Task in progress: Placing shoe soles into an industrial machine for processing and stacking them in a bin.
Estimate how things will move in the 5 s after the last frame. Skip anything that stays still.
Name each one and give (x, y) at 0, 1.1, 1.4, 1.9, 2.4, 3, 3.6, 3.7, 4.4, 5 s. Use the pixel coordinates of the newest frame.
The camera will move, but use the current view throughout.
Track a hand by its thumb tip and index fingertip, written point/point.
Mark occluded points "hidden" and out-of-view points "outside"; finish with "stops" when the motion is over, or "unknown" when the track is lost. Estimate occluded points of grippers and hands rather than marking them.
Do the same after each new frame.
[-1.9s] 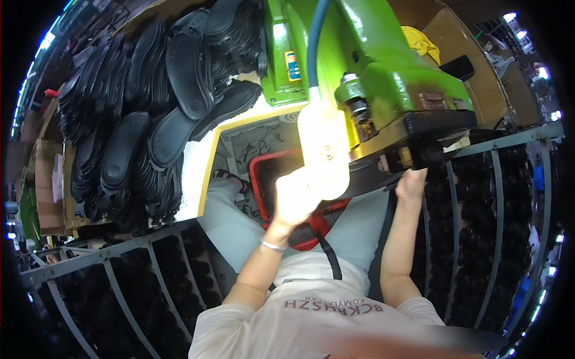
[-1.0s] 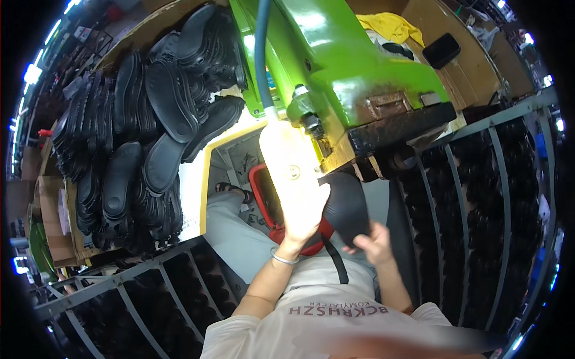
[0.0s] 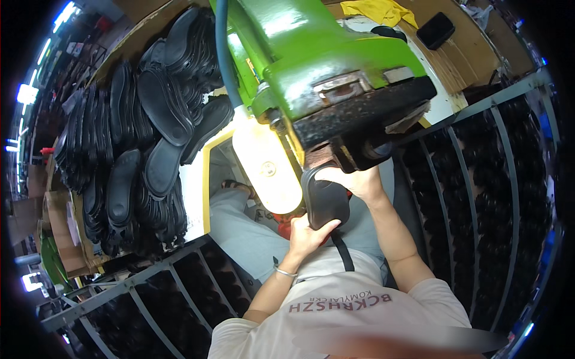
black shoe sole: (326, 197) (357, 44) stops
black shoe sole: (164, 106) (166, 154) (324, 223) (341, 198) (356, 182) (314, 202) (355, 183) (353, 181) (319, 203) (348, 176)
left hand: (333, 224)/(327, 210) (183, 203)/(156, 187) (310, 242)/(302, 205) (344, 175)/(341, 167) (325, 180)/(316, 182) (309, 213)/(306, 199) (314, 186)/(309, 180) (315, 184)/(307, 176) (320, 228)/(308, 230) (322, 185)/(311, 174)
right hand: (319, 175)/(334, 138) (352, 77)/(367, 73) (343, 210)/(331, 196) (331, 233)/(326, 217) (392, 180)/(393, 159) (320, 176)/(323, 146) (397, 168)/(399, 154) (393, 157)/(394, 144) (322, 176)/(325, 146) (392, 141)/(391, 132)

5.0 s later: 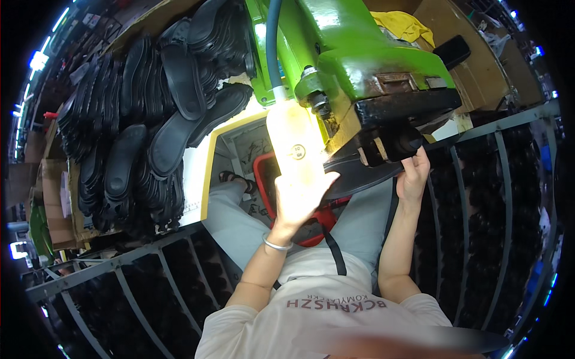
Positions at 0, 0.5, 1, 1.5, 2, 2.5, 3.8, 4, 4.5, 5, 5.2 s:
black shoe sole: (361, 173) (296, 186) (410, 164) (443, 105) stops
black shoe sole: (184, 81) (184, 81) (184, 81) (168, 95) (338, 200) (348, 197) (331, 187) (326, 197) (351, 197) (338, 179) (317, 189)
left hand: (330, 182)/(320, 170) (266, 184)/(271, 175) (236, 142)/(223, 135) (175, 124)/(150, 118) (332, 207)/(329, 184) (337, 187)/(330, 189) (333, 181)/(325, 159) (321, 187)/(318, 181) (331, 177)/(327, 172) (293, 194)/(285, 182) (281, 208)/(273, 202)
right hand: (401, 149)/(401, 140) (340, 155)/(335, 160) (429, 170)/(427, 159) (439, 122)/(449, 124) (344, 231)/(338, 211) (355, 229)/(362, 201) (351, 165)/(357, 152) (337, 170)/(346, 157) (360, 224)/(360, 211) (362, 167)/(367, 143) (330, 178)/(341, 144)

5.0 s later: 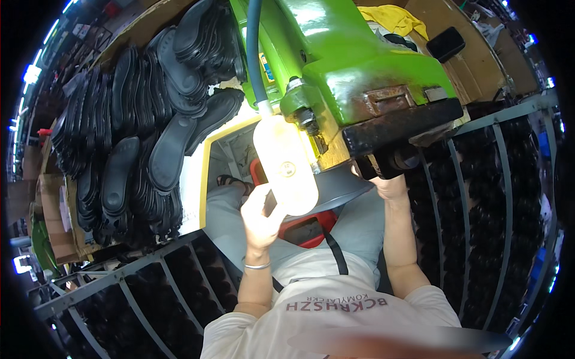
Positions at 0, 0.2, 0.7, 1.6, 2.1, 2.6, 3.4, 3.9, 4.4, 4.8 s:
black shoe sole: (331, 188) (310, 199) (355, 199) (375, 42) stops
black shoe sole: (171, 153) (171, 153) (171, 153) (202, 166) (344, 204) (367, 185) (319, 206) (352, 195) (320, 194) (325, 204)
left hand: (288, 201)/(279, 189) (277, 214)/(268, 209) (283, 193)/(266, 173) (243, 198)/(212, 168) (344, 185)/(339, 179) (331, 184)/(322, 173) (311, 226)/(306, 217) (320, 183)/(313, 175) (275, 209)/(263, 199) (329, 227)/(323, 213)
right hand: (357, 170)/(361, 144) (324, 184)/(334, 148) (398, 158)/(407, 145) (333, 140)/(339, 118) (331, 237)/(329, 228) (404, 186)/(402, 163) (334, 177)/(333, 149) (377, 213)/(378, 199) (341, 176)/(347, 139) (313, 183)/(329, 142)

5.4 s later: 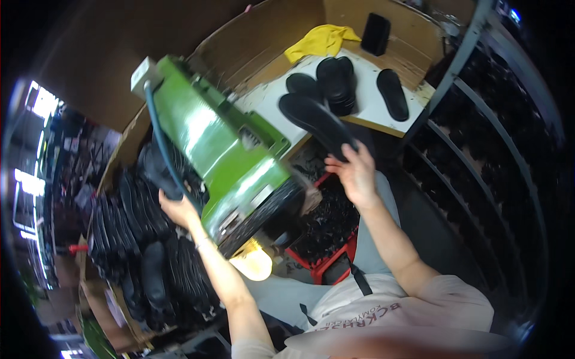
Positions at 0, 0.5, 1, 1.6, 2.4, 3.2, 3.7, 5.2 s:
black shoe sole: (319, 124) (291, 90) stops
black shoe sole: (164, 175) (206, 279) (333, 241) (341, 221) (320, 253) (300, 247) (317, 252) (374, 110)
black shoe sole: hidden hidden (171, 205) (171, 205) (171, 205) (171, 205) (171, 205) (328, 249)
left hand: (178, 189)/(157, 194) (214, 300)/(190, 287) (332, 228)/(327, 221) (316, 231)/(308, 229) (313, 236)/(305, 229) (279, 256)/(267, 247) (339, 267)/(332, 262) (334, 236)/(329, 228)
right hand: (345, 143)/(343, 136) (309, 185)/(307, 167) (340, 270)/(334, 251) (377, 208)/(374, 185) (332, 260)/(327, 241) (335, 205)/(330, 184) (312, 229)/(309, 200) (347, 264)/(343, 246)

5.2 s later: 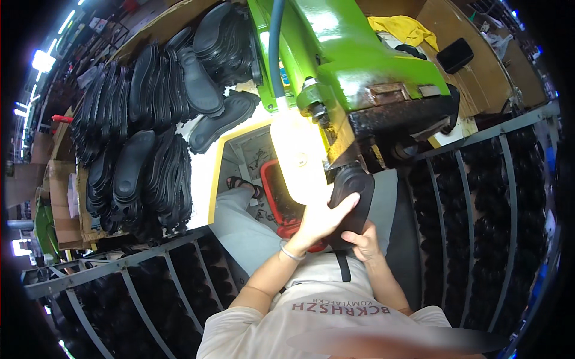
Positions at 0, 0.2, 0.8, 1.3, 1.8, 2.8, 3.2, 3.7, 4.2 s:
black shoe sole: (350, 205) (348, 206) (355, 176) (344, 171) (329, 180) (363, 188) (340, 184) (355, 195) (443, 91)
left hand: (350, 198)/(347, 188) (345, 186)/(342, 180) (330, 189)/(322, 177) (332, 194)/(324, 181) (306, 190)/(300, 174) (332, 190)/(323, 176) (289, 207)/(279, 195) (346, 226)/(342, 211) (198, 135)/(186, 123)
right hand: (344, 233)/(345, 214) (344, 234)/(345, 214) (397, 157)/(405, 139) (403, 151)/(410, 130) (382, 160)/(387, 134) (392, 203)/(391, 197) (356, 173)/(364, 150) (337, 186)/(353, 160) (434, 117)/(432, 115)

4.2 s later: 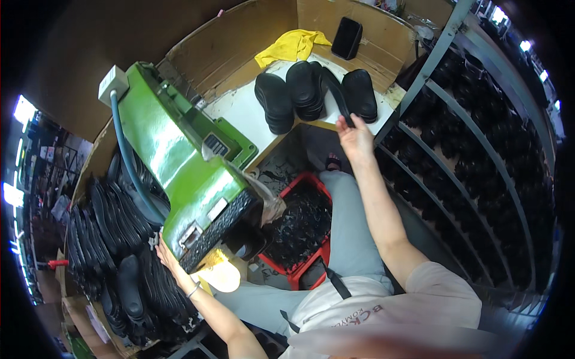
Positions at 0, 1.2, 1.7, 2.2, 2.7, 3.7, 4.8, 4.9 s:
black shoe sole: (336, 94) (357, 103) stops
black shoe sole: hidden (306, 244) (306, 227) (276, 254) (296, 251) (283, 256) (305, 222) (302, 224)
left hand: (171, 240)/(157, 235) (295, 232)/(294, 237) (284, 238)/(276, 231) (262, 280)/(252, 272) (286, 240)/(277, 231) (269, 278)/(260, 278) (293, 235)/(288, 231) (291, 236)/(285, 229)
right hand: (351, 115)/(351, 112) (317, 271)/(309, 255) (344, 207)/(339, 187) (289, 230)/(281, 208) (315, 263)/(309, 248) (277, 237)/(271, 209) (343, 180)/(343, 172) (339, 179)/(340, 170)

